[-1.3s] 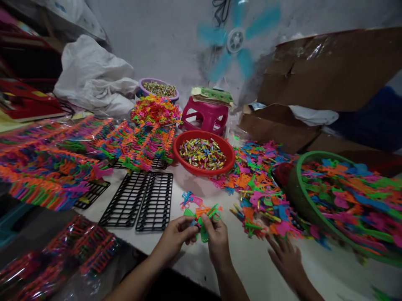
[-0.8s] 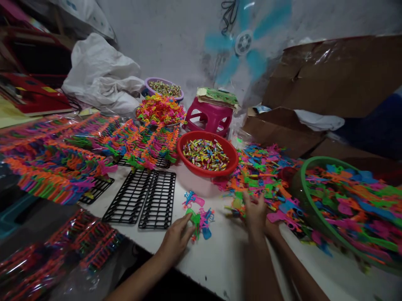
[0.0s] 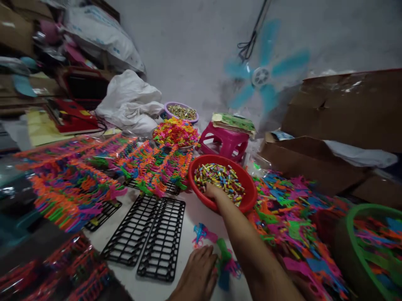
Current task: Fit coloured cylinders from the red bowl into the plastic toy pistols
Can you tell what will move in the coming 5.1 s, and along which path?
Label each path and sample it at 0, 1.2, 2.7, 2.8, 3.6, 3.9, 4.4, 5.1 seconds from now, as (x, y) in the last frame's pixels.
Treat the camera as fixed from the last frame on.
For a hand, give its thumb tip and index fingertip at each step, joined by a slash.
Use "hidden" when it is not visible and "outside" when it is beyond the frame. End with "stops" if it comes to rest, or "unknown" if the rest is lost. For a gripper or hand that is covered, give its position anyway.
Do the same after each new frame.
small bunch of coloured cylinders: hidden outside (194, 278) (193, 278) (195, 277) (200, 288) (203, 291) (200, 299)
pink toy pistol: hidden hidden hidden hidden (226, 290) (238, 297) outside outside
green toy pistol: (224, 249) (224, 249) (224, 249) (224, 249) (224, 249) (228, 265) (221, 277) (218, 284)
left hand: (214, 275)/(219, 257) (210, 277)/(206, 268) (211, 289)/(209, 277) (209, 286)/(207, 275) (215, 278)/(210, 285) (219, 295)/(215, 278) (221, 295)/outside outside
right hand: (201, 189)/(204, 188) outside/(223, 294) (220, 275)/(221, 254) (218, 273)/(221, 250) (220, 285)/(217, 295) (235, 278)/outside (231, 284)/outside (228, 291)/outside

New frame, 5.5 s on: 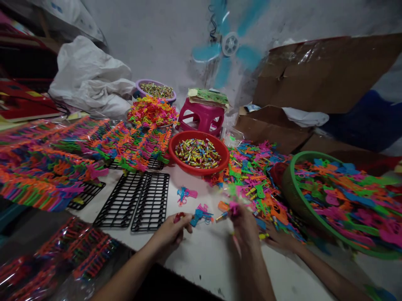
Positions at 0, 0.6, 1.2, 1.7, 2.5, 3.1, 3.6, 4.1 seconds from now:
small bunch of coloured cylinders: (180, 218) (176, 220) (179, 225) (183, 226) (182, 230) (181, 223) (191, 224) (189, 224)
blue toy pistol: (199, 217) (189, 220) (199, 223) (200, 225) hidden hidden hidden hidden
pink toy pistol: (203, 209) (203, 209) (203, 209) (203, 209) (212, 182) hidden hidden hidden
pink toy pistol: (192, 194) (192, 194) (192, 194) (192, 194) (192, 194) (189, 220) (201, 220) (202, 217)
blue toy pistol: (182, 194) (182, 194) (182, 194) (182, 194) (182, 194) (194, 215) (197, 208) (198, 209)
left hand: (192, 219)/(193, 225) (187, 218)/(186, 215) (192, 221)/(191, 217) (192, 222)/(192, 232) (189, 225)/(191, 225) (182, 220)/(183, 212) (193, 218)/(196, 217) (194, 227)/(196, 223)
right hand: (236, 203)/(232, 212) (198, 216)/(201, 217) (200, 213)/(200, 221) (198, 217)/(197, 226) (206, 190)/(211, 180) (200, 224)/(197, 221) (202, 217)/(203, 227) (201, 222)/(199, 230)

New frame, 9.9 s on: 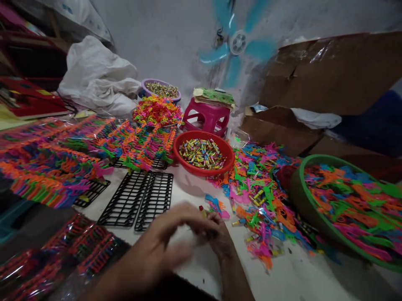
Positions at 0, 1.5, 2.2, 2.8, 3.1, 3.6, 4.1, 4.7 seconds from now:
handful of coloured cylinders: (207, 219) (191, 230) (184, 225) (188, 236) (182, 227) (179, 219) (182, 230) (185, 224)
green toy pistol: hidden hidden (216, 229) (216, 229) (216, 229) (216, 229) (216, 229) (228, 221)
right hand: (205, 221)/(208, 221) (199, 227)/(199, 220) (191, 214)/(188, 214) (199, 219)/(197, 218) (193, 222)/(190, 210) (180, 234)/(178, 231) (198, 236)/(196, 236) (228, 226)/(225, 226)

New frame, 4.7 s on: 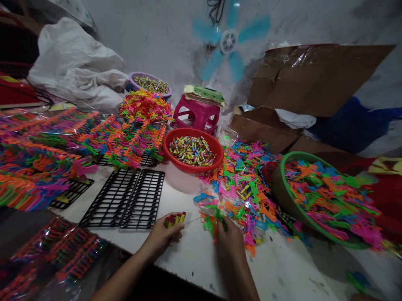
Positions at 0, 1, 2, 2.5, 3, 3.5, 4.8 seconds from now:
handful of coloured cylinders: (175, 221) (181, 229) (172, 220) (181, 222) (182, 228) (183, 237) (176, 220)
green toy pistol: (217, 215) (199, 214) (230, 205) hidden hidden hidden hidden
pink toy pistol: hidden hidden hidden (193, 209) (190, 210) (189, 217) hidden
blue toy pistol: (201, 199) (201, 199) (201, 199) (201, 199) (201, 199) (201, 199) (185, 207)
left hand: (185, 223)/(182, 215) (191, 231)/(193, 221) (185, 220)/(181, 216) (194, 224)/(192, 217) (191, 229)/(194, 222) (187, 235)/(194, 224) (189, 219)/(186, 214)
right hand: (216, 220)/(214, 220) (199, 214)/(197, 223) (223, 203)/(221, 202) (202, 208)/(202, 215) (199, 211)/(199, 216) (198, 215)/(199, 222) (196, 202)/(202, 192)

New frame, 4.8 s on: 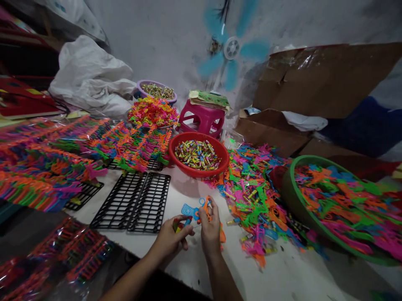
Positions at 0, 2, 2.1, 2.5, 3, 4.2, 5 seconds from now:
handful of coloured cylinders: (182, 225) (179, 238) (178, 231) (179, 232) (177, 224) stops
blue toy pistol: (190, 212) (162, 232) (170, 226) hidden hidden hidden hidden
orange toy pistol: (222, 237) (222, 237) (222, 237) (222, 237) (200, 219) (205, 215) (201, 220)
green toy pistol: (215, 231) (215, 231) (215, 231) (215, 231) (200, 227) (213, 218) (209, 221)
left hand: (194, 224)/(192, 219) (185, 235)/(188, 223) (187, 230)/(187, 221) (188, 227)/(186, 222) (190, 221)/(188, 217) stops

